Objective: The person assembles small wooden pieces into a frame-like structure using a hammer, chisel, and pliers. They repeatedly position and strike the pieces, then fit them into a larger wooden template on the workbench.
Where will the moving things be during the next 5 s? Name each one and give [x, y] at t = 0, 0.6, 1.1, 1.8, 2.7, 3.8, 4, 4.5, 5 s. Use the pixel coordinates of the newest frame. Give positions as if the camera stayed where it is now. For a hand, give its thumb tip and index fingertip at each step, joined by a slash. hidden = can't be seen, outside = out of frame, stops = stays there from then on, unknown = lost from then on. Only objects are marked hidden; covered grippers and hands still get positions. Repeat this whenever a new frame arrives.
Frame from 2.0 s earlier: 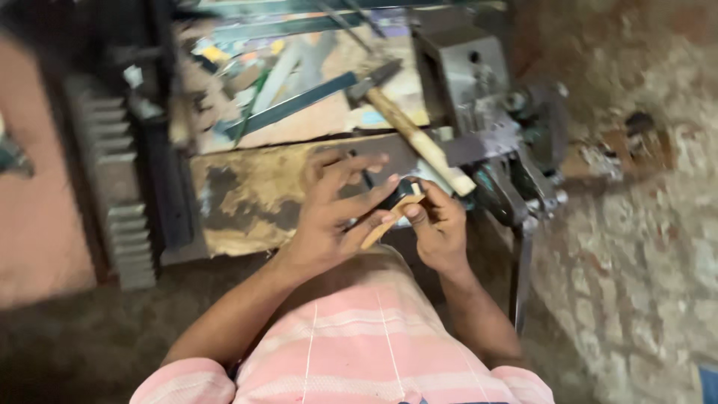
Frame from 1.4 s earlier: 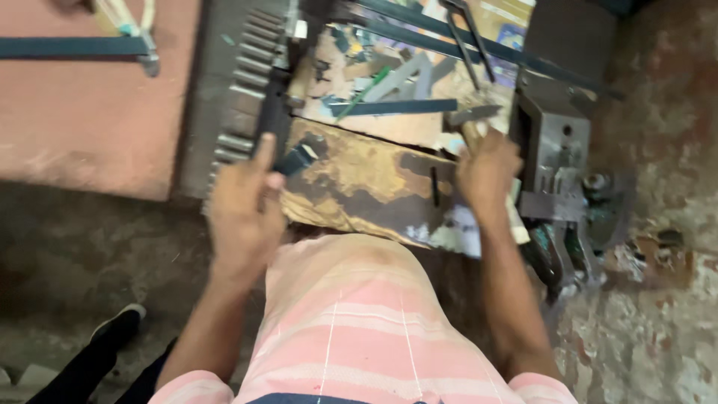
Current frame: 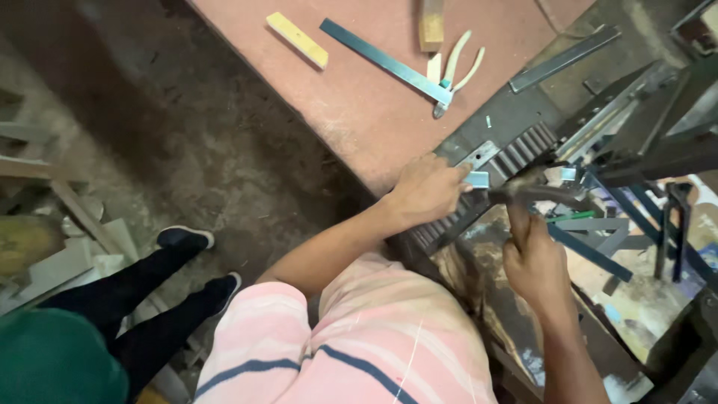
small wooden block with bent metal strip: [476, 180] [551, 278] [552, 269] [557, 284] [546, 305] [580, 297] [586, 321] [559, 309] outside
hammer with white-ended wooden handle: [521, 224] [624, 285] [620, 335] [587, 348] [622, 364] [622, 364] [622, 364] [618, 365] outside
left hand: [469, 189]/[469, 169] [542, 287]/[549, 263] [534, 272]/[539, 263] [539, 281]/[549, 273] [537, 299]/[557, 300] [575, 300]/[587, 286] [574, 338]/[579, 316] [549, 321]/[547, 313] outside
right hand: [513, 241]/[526, 223] [612, 289]/[624, 283] [598, 347]/[586, 345] [565, 352]/[566, 353] [541, 314]/[558, 309] [584, 307]/[585, 295] [588, 321]/[586, 309] [605, 358]/[631, 359] outside

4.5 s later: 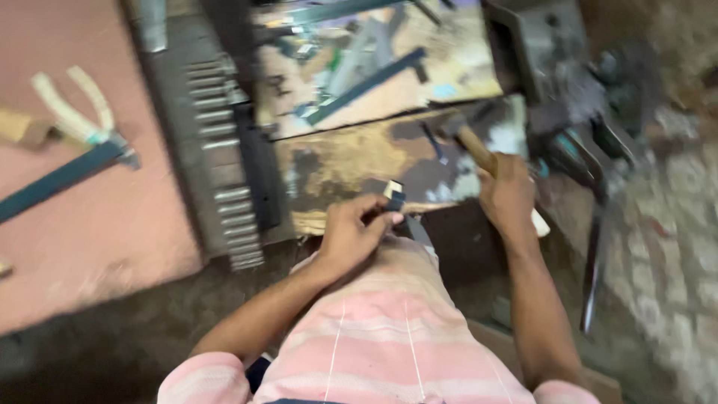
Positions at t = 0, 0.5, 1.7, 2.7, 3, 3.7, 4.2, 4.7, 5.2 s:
small wooden block with bent metal strip: [393, 196] [519, 232] [560, 239] [482, 221] [371, 170] [375, 150] [370, 149] [400, 154] [447, 147]
hammer with white-ended wooden handle: [489, 166] [552, 313] [580, 300] [516, 276] [461, 192] [477, 141] stops
left hand: [394, 216]/[390, 208] [520, 244]/[515, 233] [550, 252]/[543, 245] [475, 234]/[480, 211] [368, 171]/[380, 156] [371, 156]/[375, 139] [351, 154]/[353, 136] [396, 160]/[394, 142] [445, 163]/[442, 139]
right hand: [479, 169]/[493, 151] [515, 301]/[522, 299] [568, 283]/[578, 275] [495, 263]/[500, 276] [443, 185]/[451, 169] [380, 165]/[385, 140] [386, 164]/[393, 146] [410, 162]/[403, 142] [457, 145]/[458, 130]

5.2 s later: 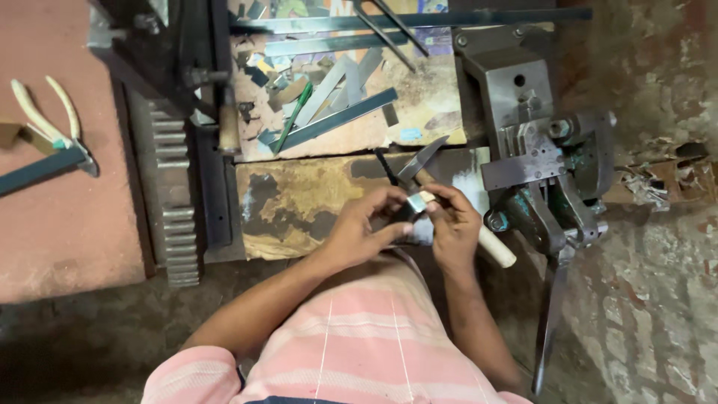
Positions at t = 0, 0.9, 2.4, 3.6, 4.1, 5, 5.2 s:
small wooden block with bent metal strip: [414, 205] [486, 89] [440, 110] [339, 186] [348, 188] [159, 183] [155, 173]
hammer with white-ended wooden handle: [454, 210] [454, 210] [454, 210] [454, 210] [454, 210] [430, 182] [379, 177]
long steel bending machine lever: [549, 325] [556, 372] [538, 278] stops
left hand: [408, 225]/[406, 199] [477, 107]/[486, 98] [443, 121]/[441, 96] [327, 196]/[318, 175] [329, 193]/[338, 175] [150, 206]/[137, 178] [139, 183]/[132, 170]
right hand: [428, 201]/[429, 186] [558, 397]/outside [518, 278]/[529, 275] [359, 205]/[364, 171] [360, 196]/[366, 182] [416, 169]/[424, 151] [374, 161]/[383, 145]

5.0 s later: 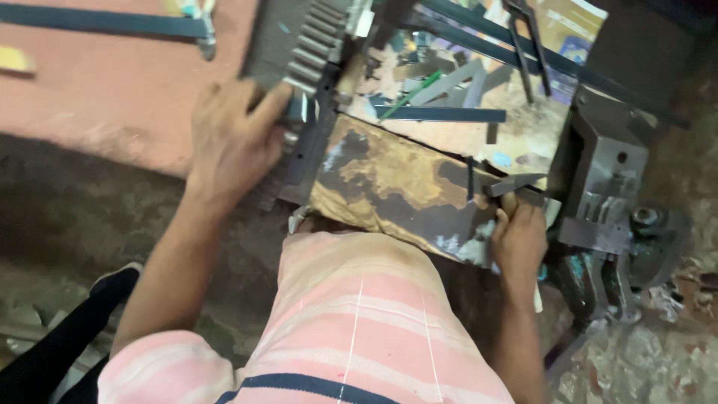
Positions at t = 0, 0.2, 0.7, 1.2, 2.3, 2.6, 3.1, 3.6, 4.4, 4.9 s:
small wooden block with bent metal strip: [298, 105] [287, 91] [286, 87] [281, 103] [425, 213] [426, 216] [432, 218] [435, 223] [442, 226] [427, 235]
hammer with white-ended wooden handle: [518, 230] [505, 209] [337, 115] [355, 142] [524, 273] stops
left hand: [272, 123]/[284, 90] [264, 92]/[268, 76] [264, 93]/[266, 87] [263, 107]/[272, 82] [403, 217]/[406, 177] [410, 212]/[415, 188] [414, 202]/[423, 197] [439, 227]/[453, 216] [449, 228]/[463, 206] [438, 244]/[417, 214]
right hand: [500, 209]/[518, 197] [491, 188]/[508, 178] [352, 134]/[349, 105] [368, 158]/[375, 131] [439, 244]/[462, 211] [441, 240]/[454, 223] [440, 239]/[454, 228] [473, 246]/[461, 221] [453, 241]/[458, 219] [465, 259]/[459, 232]

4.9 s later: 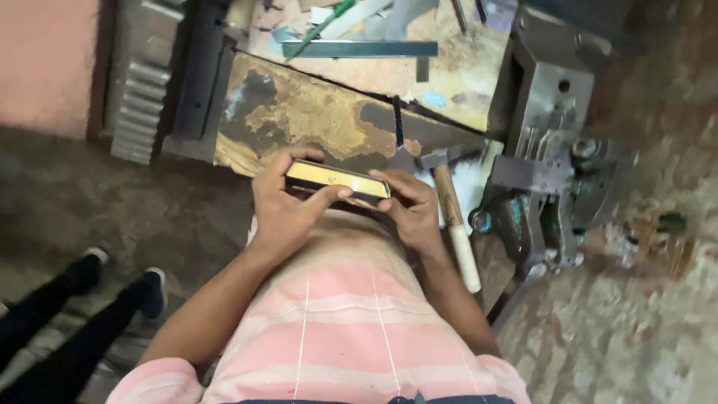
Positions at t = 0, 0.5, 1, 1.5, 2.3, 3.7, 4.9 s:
small wooden block with bent metal strip: [338, 182] [256, 250] [34, 342] outside outside outside outside
left hand: [346, 189]/[323, 159] [263, 271]/[201, 238] outside outside outside outside outside
right hand: [380, 204]/[378, 177] [308, 231]/[292, 210] [102, 301]/[75, 281] outside outside outside outside

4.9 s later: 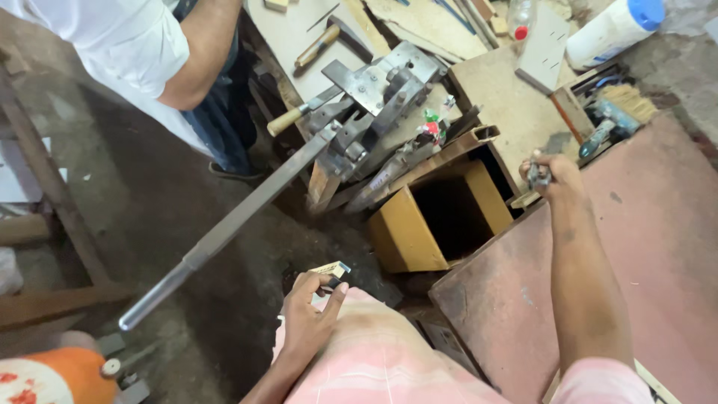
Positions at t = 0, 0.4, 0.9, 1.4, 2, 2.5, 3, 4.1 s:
small wooden block with bent metal strip: [330, 275] [346, 305] [325, 331] [319, 317] [291, 299] [254, 274] [321, 218] [364, 194]
large steel tin snips: [541, 171] [543, 201] [389, 237] [344, 241] [369, 281] [365, 283] [376, 275] [390, 219]
left hand: [344, 286]/[334, 284] [356, 319]/[346, 312] [336, 344]/[325, 337] [355, 367]/[318, 303] [338, 378]/[350, 319] [260, 301]/[236, 282] [333, 229]/[312, 213] [376, 223]/[365, 205]
right hand: [532, 146]/[534, 145] [492, 251]/[491, 224] [390, 283]/[376, 262] [332, 301]/[329, 269] [369, 385]/[339, 354] [371, 378]/[358, 364] [383, 347]/[368, 327] [371, 289]/[361, 263]

